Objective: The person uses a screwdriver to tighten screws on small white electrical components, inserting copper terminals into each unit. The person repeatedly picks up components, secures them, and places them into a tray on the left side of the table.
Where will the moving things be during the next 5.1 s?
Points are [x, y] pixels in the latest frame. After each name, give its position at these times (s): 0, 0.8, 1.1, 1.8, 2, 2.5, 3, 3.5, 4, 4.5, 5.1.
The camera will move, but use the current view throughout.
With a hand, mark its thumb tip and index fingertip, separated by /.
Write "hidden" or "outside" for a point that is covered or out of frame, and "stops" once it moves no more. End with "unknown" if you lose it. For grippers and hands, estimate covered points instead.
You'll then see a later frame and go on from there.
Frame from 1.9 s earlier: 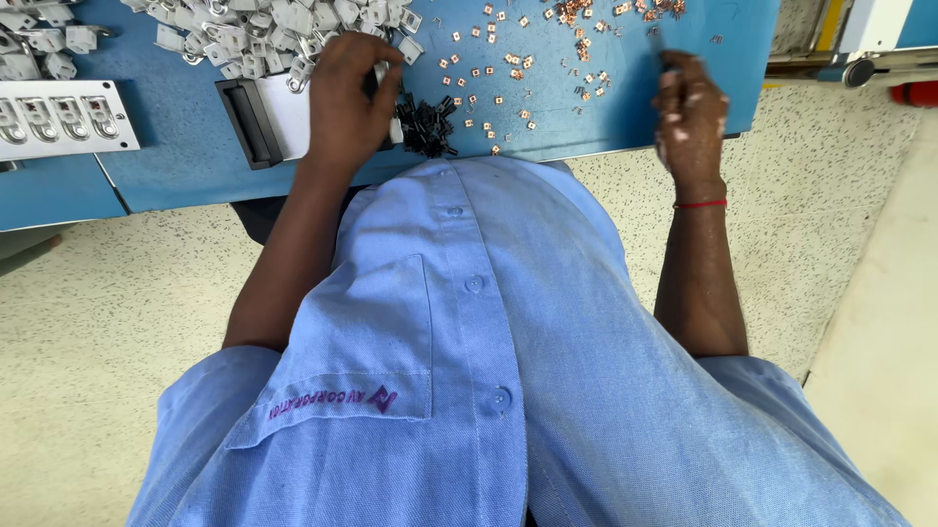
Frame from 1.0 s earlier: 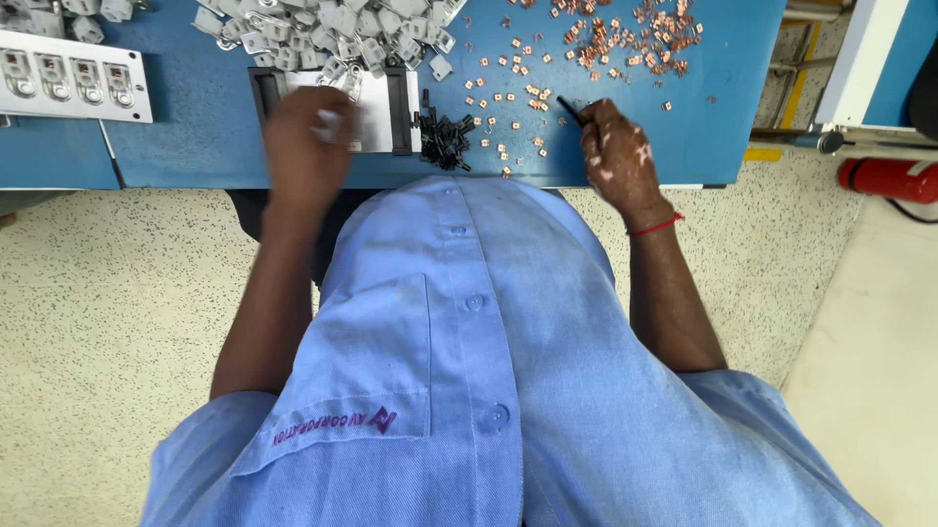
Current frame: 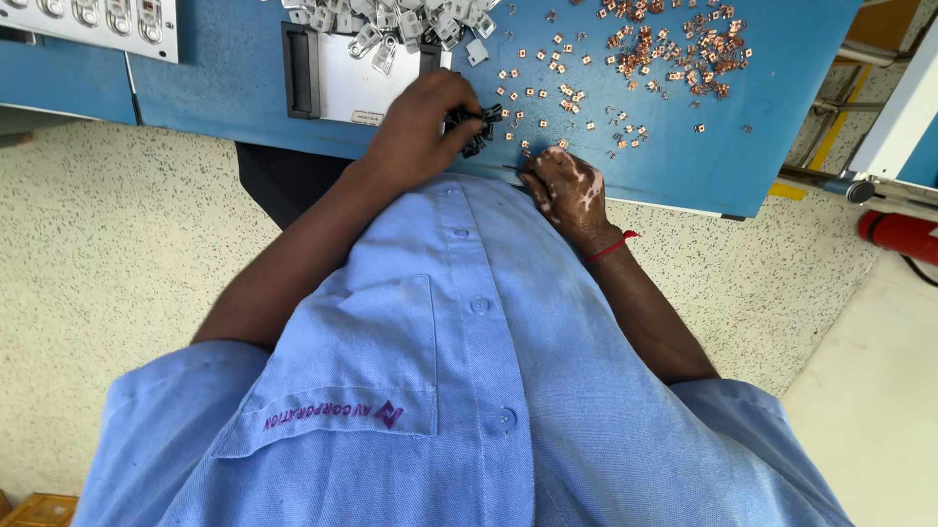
black tweezers-like tool: [528, 171] [507, 152] [536, 131] [525, 122] [503, 122] [522, 115] [473, 117] [459, 129] [457, 151] [455, 134] [446, 236]
white electrical component: hidden hidden hidden hidden hidden hidden [330, 95] [330, 95] [330, 95] [330, 95] [357, 91]
small black plastic pin: hidden [408, 122] [413, 123] [409, 125] [411, 126] [412, 128] [443, 133] [435, 142] [442, 161] [442, 151] hidden
left hand: [474, 131]/[468, 112] [410, 132]/[410, 117] [411, 134]/[411, 122] [410, 133]/[411, 123] [411, 132]/[410, 124] [412, 138]/[410, 127] [430, 138]/[428, 126] [425, 148]/[418, 133] [440, 166]/[431, 149] [435, 159]/[428, 146] [389, 110]/[369, 92]
right hand: [525, 177]/[533, 171] [508, 155]/[518, 152] [524, 137]/[534, 137] [521, 121]/[523, 110] [512, 133]/[510, 116] [517, 135]/[515, 110] [447, 138]/[456, 124] [434, 150]/[442, 134] [435, 172]/[443, 157] [438, 165]/[442, 147] [437, 267]/[457, 249]

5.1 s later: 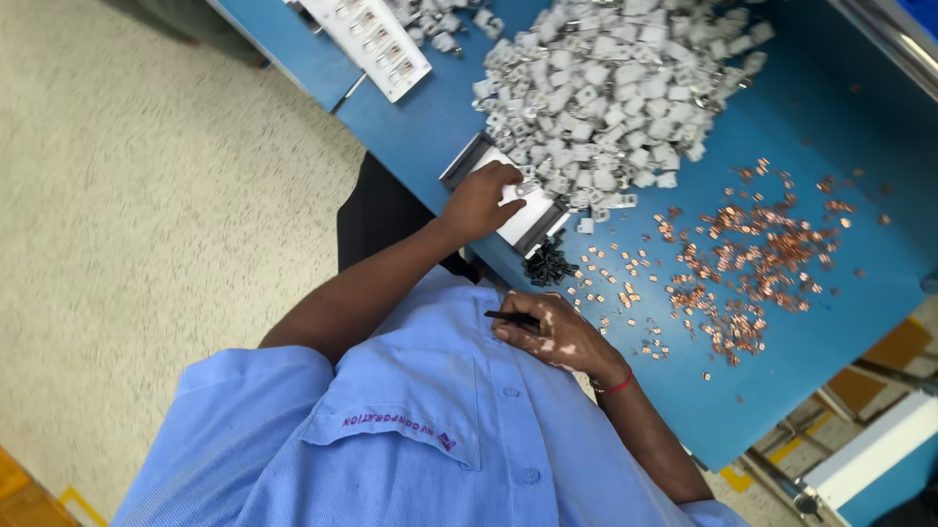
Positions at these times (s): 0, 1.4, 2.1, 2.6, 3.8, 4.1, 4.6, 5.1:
black tweezers-like tool: [513, 318] [564, 303] [691, 311] [665, 316] [686, 373] [676, 367] [669, 359] [666, 341]
white electrical component: [525, 187] [529, 298] [604, 264] [643, 297] hidden hidden hidden hidden
left hand: [522, 203]/[518, 183] [544, 300]/[555, 277] [588, 265]/[606, 252] [616, 292]/[633, 283] [626, 293]/[648, 290] [621, 280]/[646, 273] [609, 304]/[616, 309] [623, 309]/[635, 307]
right hand: [495, 334]/[511, 330] [550, 304]/[563, 289] [664, 301]/[672, 298] [665, 316]/[665, 313] [669, 363]/[673, 368] [660, 355]/[663, 360] [652, 352]/[657, 354] [646, 326]/[658, 328]

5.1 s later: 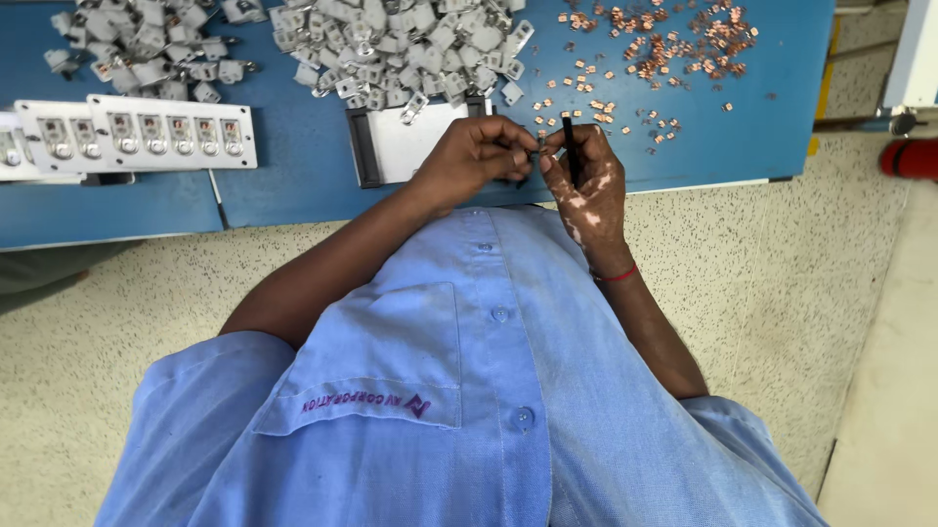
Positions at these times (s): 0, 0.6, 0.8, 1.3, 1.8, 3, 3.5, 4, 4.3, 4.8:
black tweezers-like tool: [570, 149] [532, 163] [503, 200] [515, 131] [523, 118] [597, 166] [586, 147] [621, 151] [624, 151] [582, 142]
white electrical component: hidden hidden hidden [462, 125] [479, 136] hidden hidden hidden hidden hidden
small black plastic pin: [533, 152] [514, 145] [507, 142] [487, 135] hidden hidden hidden hidden hidden hidden
left hand: [520, 159]/[530, 146] [452, 79]/[428, 61] [439, 52]/[414, 35] [466, 136]/[462, 111] [476, 147]/[479, 122] [207, 33]/[164, 7] [516, 181]/[525, 173] [528, 176]/[531, 167] [526, 179]/[528, 177] [495, 126]/[500, 117]
right hand: [541, 156]/[552, 145] [499, 185]/[501, 179] [483, 227]/[487, 211] [494, 141]/[502, 129] [518, 117]/[516, 105] [583, 156]/[580, 154] [568, 156]/[580, 151] [593, 156]/[602, 160] [594, 153]/[606, 158] [548, 149]/[560, 150]

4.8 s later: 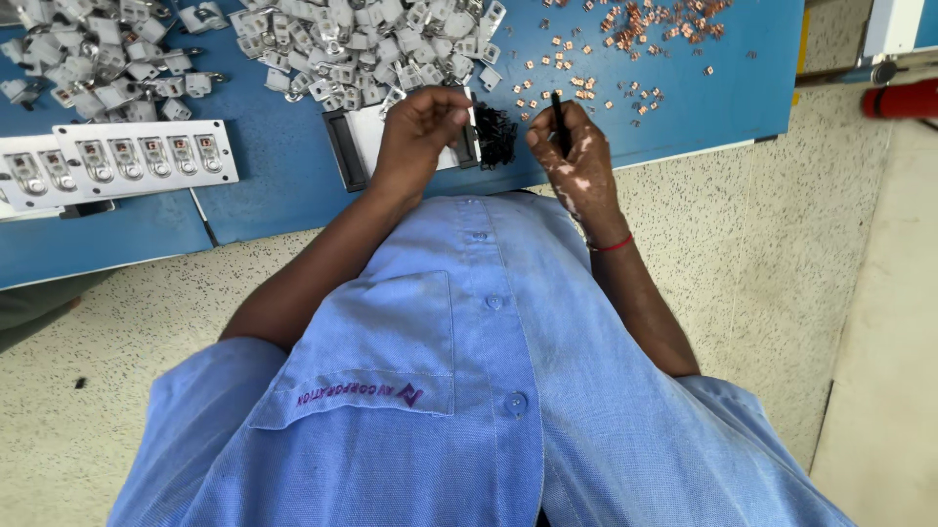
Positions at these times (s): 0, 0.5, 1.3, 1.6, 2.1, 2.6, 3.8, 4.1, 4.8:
black tweezers-like tool: [560, 123] [498, 129] [522, 154] [506, 189] [533, 123] [548, 95] [549, 100] [529, 105] [536, 109]
small black plastic pin: [472, 114] [463, 141] hidden hidden hidden hidden hidden hidden hidden
left hand: [471, 115]/[475, 105] [459, 150]/[449, 144] [461, 111]/[452, 99] [407, 35]/[408, 8] [483, 138]/[486, 114] [484, 144]/[487, 116] [124, 48]/[75, 5] [459, 106]/[461, 90] [509, 132]/[500, 106]
right hand: [526, 133]/[539, 133] [465, 145]/[477, 135] [489, 175]/[492, 169] [477, 201]/[477, 193] [491, 119]/[499, 102] [535, 105]/[534, 95] [548, 109]/[553, 101] [539, 114]/[547, 107] [543, 124]/[547, 112]

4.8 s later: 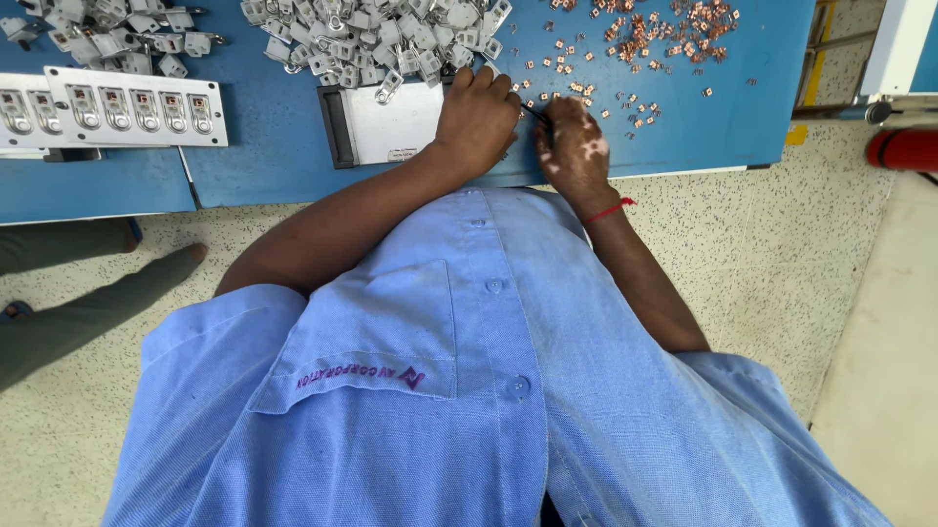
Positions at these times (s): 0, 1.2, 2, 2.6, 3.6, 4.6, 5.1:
black tweezers-like tool: [538, 116] [489, 137] [509, 114] [550, 73] [598, 132] [644, 90] [667, 100]
white electrical component: hidden hidden [436, 100] [461, 112] hidden hidden hidden
left hand: [510, 137]/[503, 110] [469, 134]/[470, 129] [441, 114]/[431, 92] [473, 127]/[475, 102] [100, 32]/[25, 9] [300, 111]/[297, 116] [308, 128]/[302, 134]
right hand: [543, 131]/[549, 119] [474, 142]/[487, 132] [490, 126]/[495, 109] [529, 84]/[530, 68] [604, 128]/[599, 121] [628, 91]/[626, 85] [641, 111]/[640, 103]

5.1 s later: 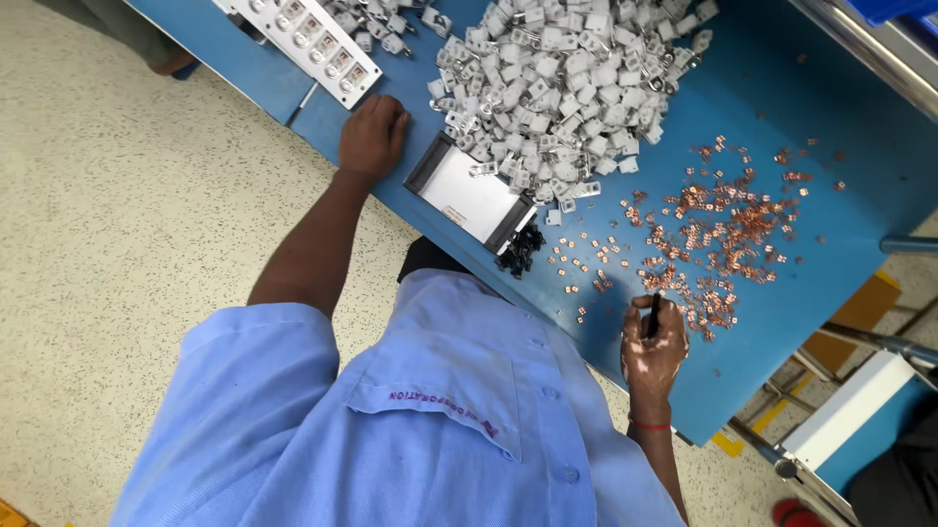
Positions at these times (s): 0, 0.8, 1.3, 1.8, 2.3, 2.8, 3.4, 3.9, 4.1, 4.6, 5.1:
black tweezers-like tool: [654, 315] [638, 312] [731, 389] [732, 369] [736, 380] [636, 314] [580, 290] [562, 294] [572, 281] [576, 250] [606, 282]
white electrical component: hidden hidden hidden [501, 171] [501, 171] [501, 171] [501, 171] [510, 198] [514, 209] [532, 237] [534, 245]
small black plastic pin: hidden hidden hidden hidden hidden [582, 271] [545, 272] hidden hidden hidden hidden
left hand: [405, 116]/[396, 115] [402, 120]/[395, 120] [413, 114]/[409, 110] [484, 156]/[489, 151] [544, 277]/[544, 279] [575, 267]/[583, 266] [535, 249]/[537, 242] [506, 191]/[508, 175] [515, 223]/[515, 199] [534, 258]/[545, 243] [537, 265]/[548, 250]
right hand: [632, 307]/[636, 301] [619, 304]/[624, 300] [741, 382]/[737, 384] [730, 369]/[729, 370] [738, 372]/[729, 378] [614, 306]/[641, 304] [547, 284]/[563, 276] [530, 288]/[545, 283] [550, 275]/[560, 270] [562, 261]/[574, 254] [586, 277]/[593, 274]

